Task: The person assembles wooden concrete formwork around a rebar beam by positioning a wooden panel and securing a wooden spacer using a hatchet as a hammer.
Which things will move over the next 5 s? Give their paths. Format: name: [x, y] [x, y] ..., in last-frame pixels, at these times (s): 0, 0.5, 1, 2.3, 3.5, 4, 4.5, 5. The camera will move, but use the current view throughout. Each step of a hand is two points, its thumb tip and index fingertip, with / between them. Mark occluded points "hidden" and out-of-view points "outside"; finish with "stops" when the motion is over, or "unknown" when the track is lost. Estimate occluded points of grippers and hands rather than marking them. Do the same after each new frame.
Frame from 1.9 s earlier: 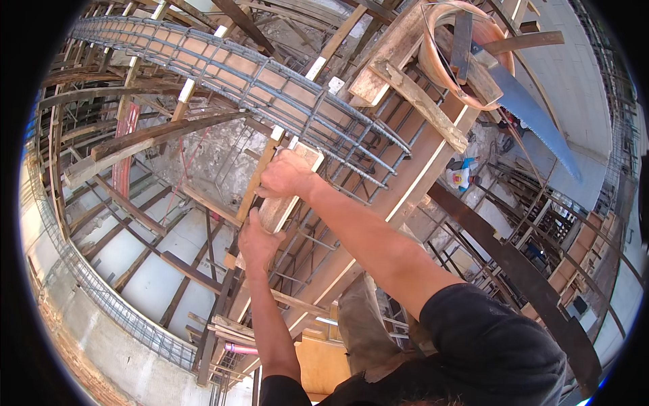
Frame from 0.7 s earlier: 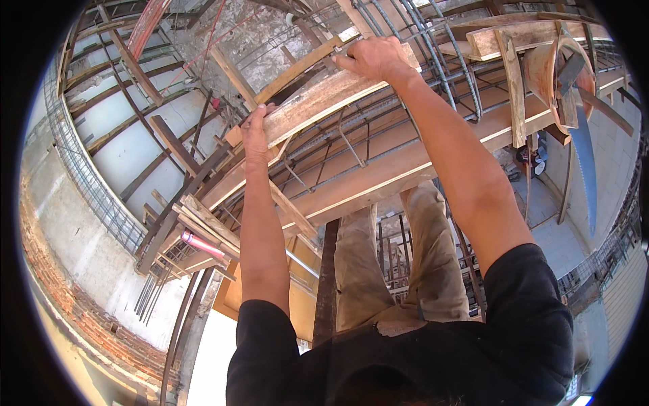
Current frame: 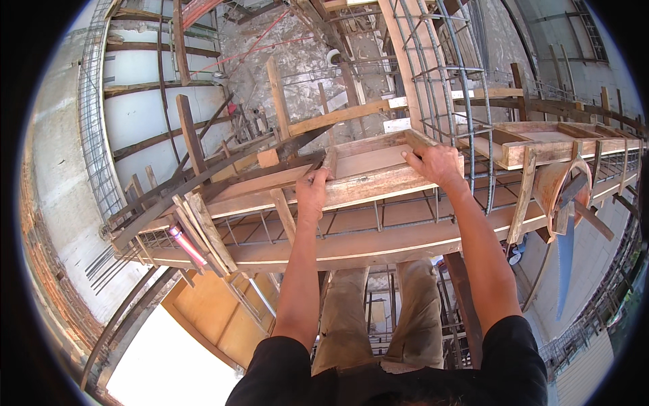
wood-framed plywood formwork panel: [383, 167] [378, 165] [369, 166] stops
left hand: [324, 167]/[331, 177] [274, 168]/[272, 173] [275, 169]/[277, 175] [273, 175]/[273, 180] [270, 177]/[275, 182] [276, 173]/[278, 180] stops
right hand: [403, 155]/[418, 162] [425, 152]/[434, 150] [379, 184]/[399, 172] [357, 192]/[383, 181] [349, 192]/[372, 182] [357, 189]/[378, 178] [363, 190]/[383, 179] [356, 190]/[377, 180]

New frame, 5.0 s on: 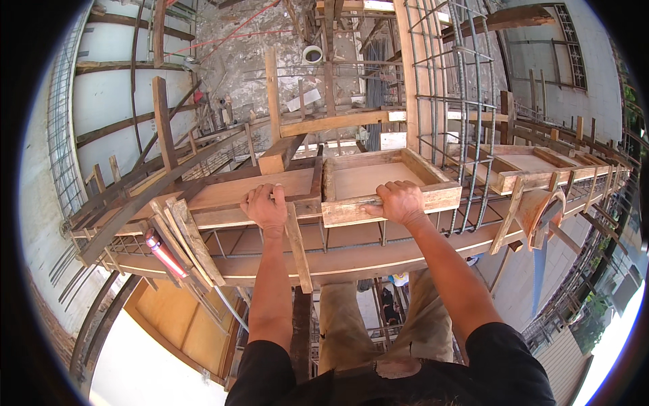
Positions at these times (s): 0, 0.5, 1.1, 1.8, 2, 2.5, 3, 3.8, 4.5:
wood-framed plywood formwork panel: [381, 186] [410, 183] [413, 187] [412, 195] [389, 186] [383, 179] [375, 176] [383, 182] [383, 180]
hand saw: [540, 254] [540, 254] [540, 254] [540, 254] [540, 254] [543, 259] [545, 266] [552, 257] [566, 256]
left hand: [278, 186]/[275, 191] [359, 183]/[352, 190] [353, 174]/[337, 183] [407, 172]/[389, 175] [403, 162]/[384, 170] [396, 159]/[375, 164] [391, 155]/[367, 161] [399, 158]/[378, 164] [397, 159]/[377, 165]
right hand: [365, 207]/[385, 198] [369, 185]/[373, 170] [466, 192]/[468, 183] [453, 181]/[453, 166] [517, 217]/[529, 209] [540, 229]/[540, 229] [533, 229]/[541, 225] [545, 257]/[543, 263] [554, 290]/[549, 293]

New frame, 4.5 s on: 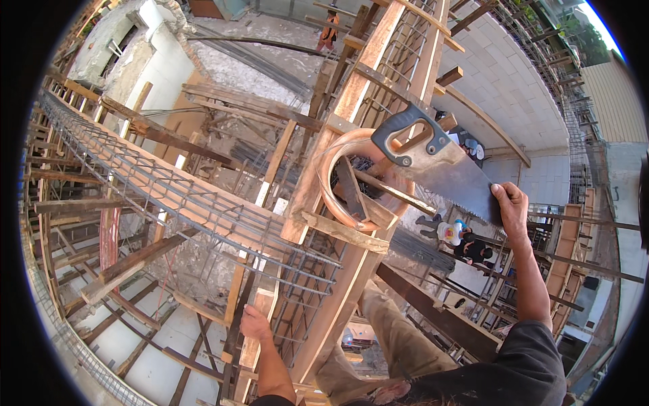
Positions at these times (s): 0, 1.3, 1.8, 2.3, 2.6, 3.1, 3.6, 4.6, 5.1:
hand saw: [438, 164] [382, 111] [388, 115] stops
wooden-handled hammer: [393, 191] [393, 191] [393, 191] [384, 194] [390, 198] [409, 189] [343, 300] [335, 305] [348, 298]
left hand: [246, 305]/[251, 312] [241, 308]/[247, 316] [236, 304]/[239, 311] [235, 302]/[238, 310] [239, 302]/[241, 311] [245, 302]/[250, 309] [277, 311]/[248, 299] [277, 332]/[255, 309] [279, 334]/[257, 309]
right hand: [493, 187]/[494, 193] [412, 139]/[417, 131] [423, 214]/[435, 199] [392, 208]/[397, 200] [398, 215]/[404, 211] [430, 222]/[436, 205] [359, 321]/[355, 317] [356, 327]/[355, 317] [368, 322]/[367, 312]

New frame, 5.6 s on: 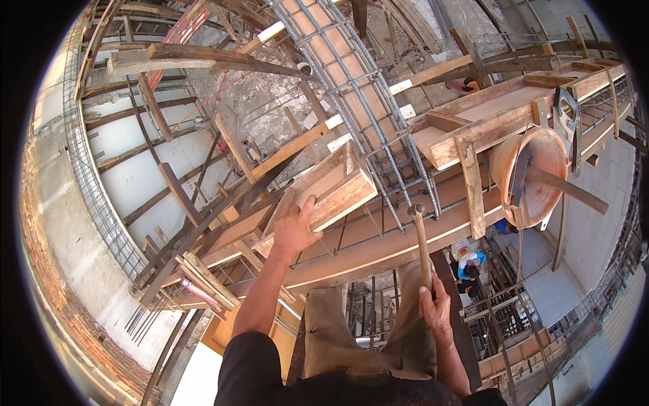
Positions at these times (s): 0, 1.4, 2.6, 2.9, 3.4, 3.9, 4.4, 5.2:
wood-framed plywood formwork panel: [322, 198] [309, 184] [307, 184] [306, 183] [305, 183] [304, 183] [311, 179] [306, 192]
wooden-handled hammer: [424, 254] [436, 253] [537, 196] [532, 202] stops
wooden-handled hatchet: [566, 188] [566, 188] [566, 188] [566, 188] [561, 186] [571, 202] [584, 206] [411, 148]
left hand: [319, 235]/[313, 197] [305, 211]/[292, 172] [302, 210]/[290, 170] [300, 207]/[289, 170] [299, 207]/[288, 169] [301, 208]/[287, 172] [306, 207]/[293, 169] [320, 203]/[309, 180]
right hand: [424, 290]/[426, 277] [432, 294]/[438, 280] [523, 227]/[533, 211] [572, 201]/[579, 186] [585, 208]/[585, 203] [583, 250]/[593, 241] [564, 249]/[561, 234] [423, 238]/[424, 217]

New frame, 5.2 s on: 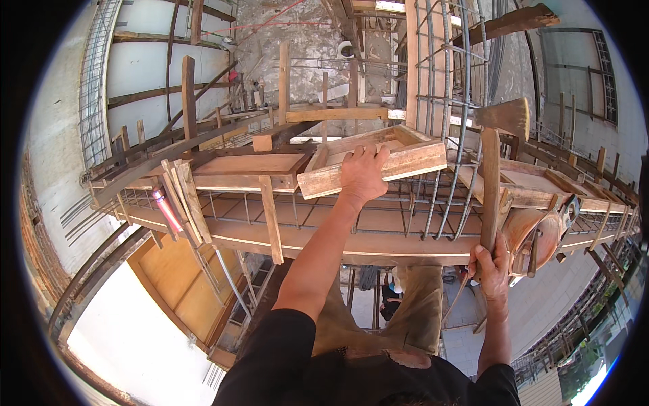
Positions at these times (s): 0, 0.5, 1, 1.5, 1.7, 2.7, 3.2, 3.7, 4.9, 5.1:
wood-framed plywood formwork panel: [370, 160] [369, 156] [364, 155] [359, 157] [356, 164] [360, 161] [354, 161] [360, 165] [372, 162] [371, 163]
wooden-handled hatchet: [491, 178] [432, 104] [405, 27] [397, 87] [403, 43] [406, 88] [402, 98] [413, 95] [447, 211] [438, 217]
left hand: [377, 176]/[382, 152] [381, 179]/[388, 154] [379, 178]/[387, 155] [374, 177]/[381, 153] [371, 199]/[382, 179] [384, 181]/[395, 158] [377, 180]/[385, 158] [390, 181]/[392, 163] [352, 192]/[361, 161] [351, 194]/[358, 160]
right hand: [478, 246]/[479, 231] [452, 134]/[452, 113] [414, 60]/[419, 41] [405, 95]/[407, 96] [413, 73]/[419, 58] [414, 113]/[418, 102] [416, 122]/[418, 109] [426, 136]/[436, 122] [426, 258]/[429, 252] [408, 261]/[416, 254]

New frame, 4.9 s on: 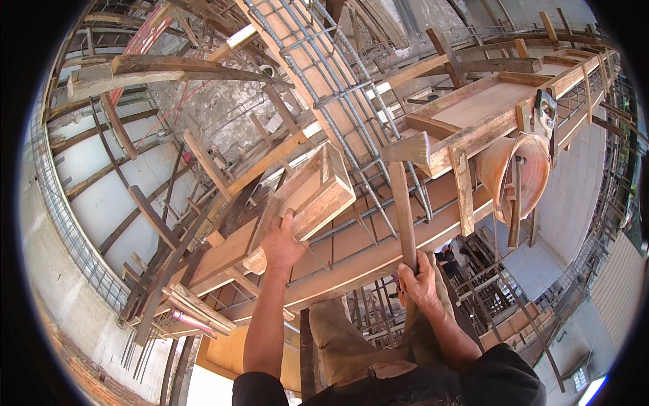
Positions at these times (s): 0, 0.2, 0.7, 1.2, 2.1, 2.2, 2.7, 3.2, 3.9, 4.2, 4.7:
wood-framed plywood formwork panel: [304, 203] [304, 204] [304, 202] [297, 190] [298, 206] [301, 207] [270, 208] [230, 300] [267, 330] [283, 336] [293, 332]
wooden-handled hatchet: [403, 203] [398, 213] [390, 220] [416, 214] [413, 218] [414, 217] [436, 235] [379, 215] [462, 364] [445, 366] outside
left hand: [304, 240]/[291, 211] [304, 242]/[290, 211] [305, 236]/[292, 202] [299, 231]/[278, 200] [306, 233]/[294, 200] [306, 233]/[293, 200] [272, 245]/[241, 211] [186, 385]/[168, 342] [204, 325]/[214, 302] [212, 319]/[226, 305] [224, 314]/[237, 285]
right hand: [400, 266]/[403, 255] [385, 277]/[391, 264] [390, 277]/[395, 266] [408, 271]/[411, 260] [412, 277]/[415, 261] [413, 277]/[416, 261] [431, 292]/[436, 277] [385, 268]/[373, 246] outside/[432, 373] outside/[429, 364] outside/[416, 385]

